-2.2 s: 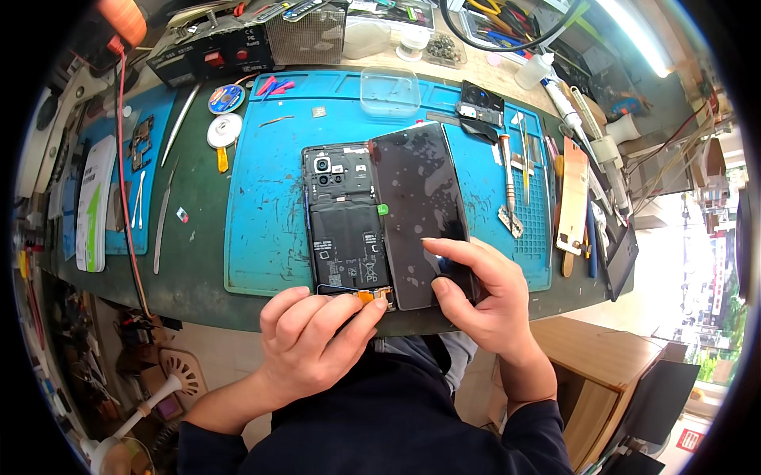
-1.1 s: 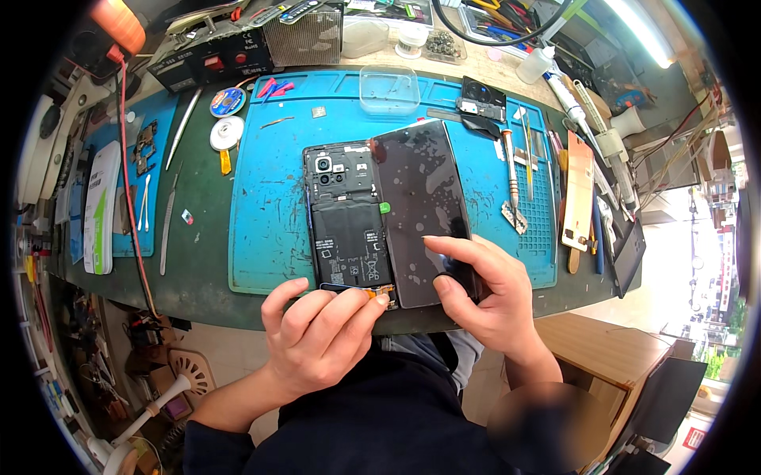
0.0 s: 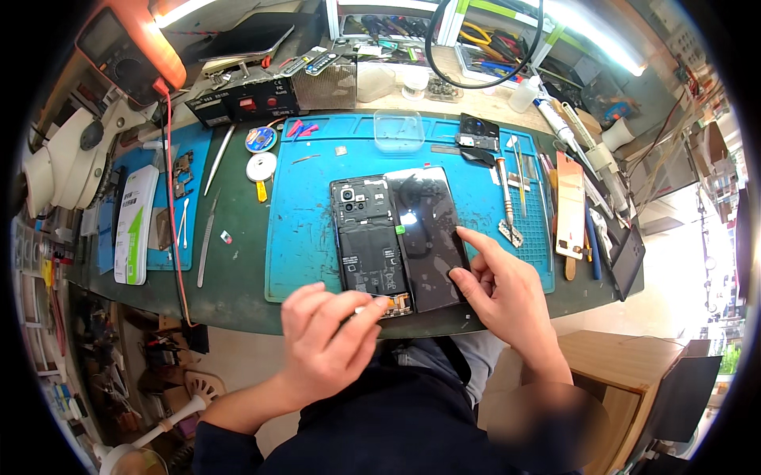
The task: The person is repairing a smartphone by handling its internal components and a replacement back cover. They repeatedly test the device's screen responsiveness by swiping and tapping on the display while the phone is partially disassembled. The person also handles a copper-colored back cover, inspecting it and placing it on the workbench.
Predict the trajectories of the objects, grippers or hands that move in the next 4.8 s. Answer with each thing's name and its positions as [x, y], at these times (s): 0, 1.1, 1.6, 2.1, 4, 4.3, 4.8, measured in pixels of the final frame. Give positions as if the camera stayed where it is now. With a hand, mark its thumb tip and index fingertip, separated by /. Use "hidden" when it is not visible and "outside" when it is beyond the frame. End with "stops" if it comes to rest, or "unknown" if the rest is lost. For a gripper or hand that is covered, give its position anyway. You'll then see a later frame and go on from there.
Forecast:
left hand: [361, 321]/[378, 300] [346, 267]/[330, 248] [328, 275]/[321, 252] [321, 277]/[312, 259] [315, 272]/[319, 242] [316, 271]/[319, 242] [322, 276]/[311, 258]
right hand: [453, 277]/[461, 232] [379, 268]/[383, 244] [358, 272]/[368, 268] [349, 264]/[358, 268] [352, 252]/[358, 246] [351, 255]/[348, 252] [352, 250]/[358, 253]

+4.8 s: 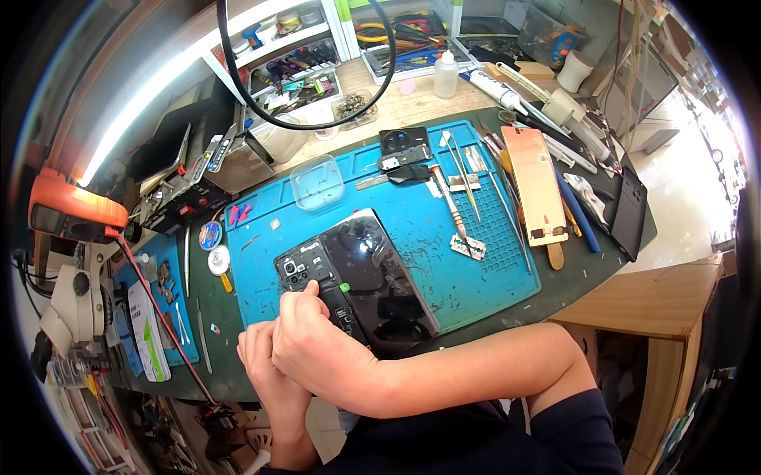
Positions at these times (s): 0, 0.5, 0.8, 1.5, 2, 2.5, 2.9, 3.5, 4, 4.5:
left hand: [306, 337]/[290, 325] [277, 332]/[279, 326] [233, 346]/[232, 320] [178, 282]/[190, 258] [164, 280]/[184, 237] [164, 271]/[171, 234] [173, 263]/[167, 233] [178, 261]/[166, 232] stops
right hand: [316, 313]/[322, 314] [350, 287]/[346, 276] [325, 262]/[305, 238] [331, 320]/[332, 300] [329, 310]/[320, 280] [329, 309]/[323, 282] [329, 305]/[328, 283] [330, 302]/[323, 278] [329, 299]/[324, 277] [331, 299]/[329, 276]

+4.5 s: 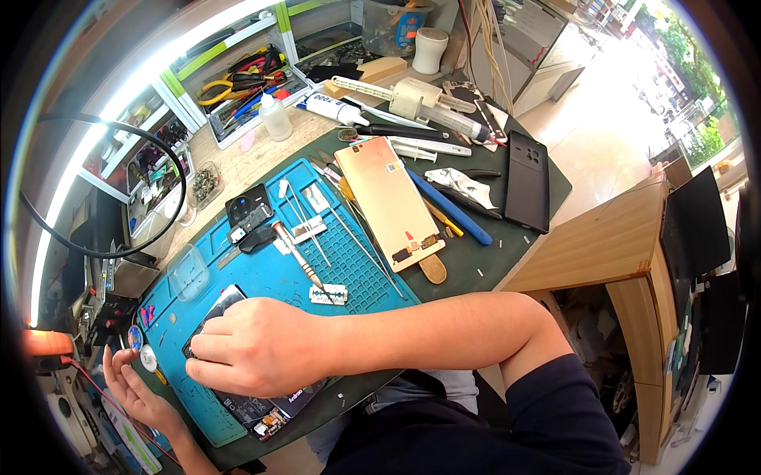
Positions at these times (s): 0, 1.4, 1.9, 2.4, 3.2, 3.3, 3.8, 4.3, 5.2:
left hand: [123, 368]/[106, 346] [118, 375]/[106, 342] [112, 376]/[106, 341] [105, 370]/[93, 339] [115, 366]/[103, 337] [117, 366]/[105, 337] stops
right hand: [223, 380]/[211, 362] [218, 240]/[198, 232] [202, 234]/[184, 223] [198, 224]/[168, 217] [210, 246]/[188, 232] [215, 243]/[193, 229] [218, 248]/[194, 240] [224, 245]/[201, 236] [222, 300]/[196, 288]

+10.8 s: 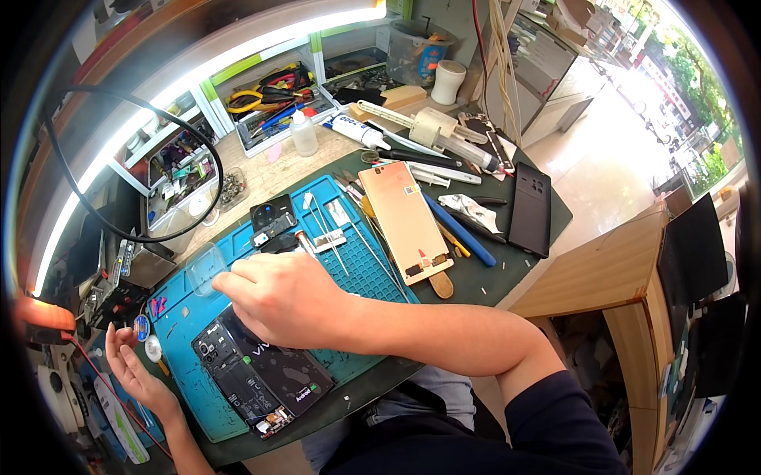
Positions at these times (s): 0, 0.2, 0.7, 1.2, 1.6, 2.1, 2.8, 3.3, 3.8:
right hand: [242, 299]/[231, 287] [243, 304]/[242, 294] [243, 303]/[243, 293] [242, 299]/[230, 285] [242, 299]/[231, 285] [242, 300]/[230, 286] [375, 209]/[394, 176] [409, 236]/[440, 174] [428, 243]/[426, 216]

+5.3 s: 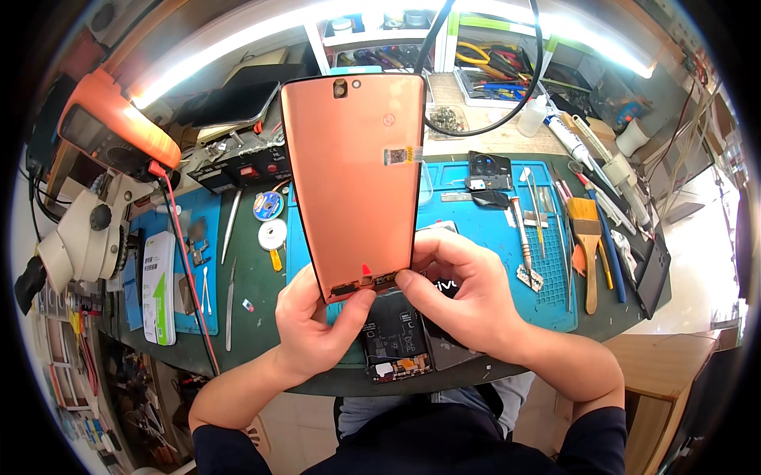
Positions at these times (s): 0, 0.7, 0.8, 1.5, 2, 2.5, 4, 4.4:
copper-backed phone panel: [357, 184] [409, 289] [423, 332] [421, 330] [405, 254] [406, 183] [369, 234] [295, 213]
left hand: [366, 296]/[363, 265] [357, 287]/[359, 267] [354, 286]/[361, 268] [353, 285]/[357, 269] [354, 284]/[354, 265] [354, 280]/[365, 262] [329, 260]/[351, 226] [250, 225]/[276, 202]
right hand: [399, 278]/[389, 257] [408, 279]/[399, 263] [409, 280]/[398, 265] [411, 281]/[398, 266] [408, 281]/[404, 263] [402, 273]/[399, 256] [415, 282]/[396, 262] [485, 392]/[461, 334]

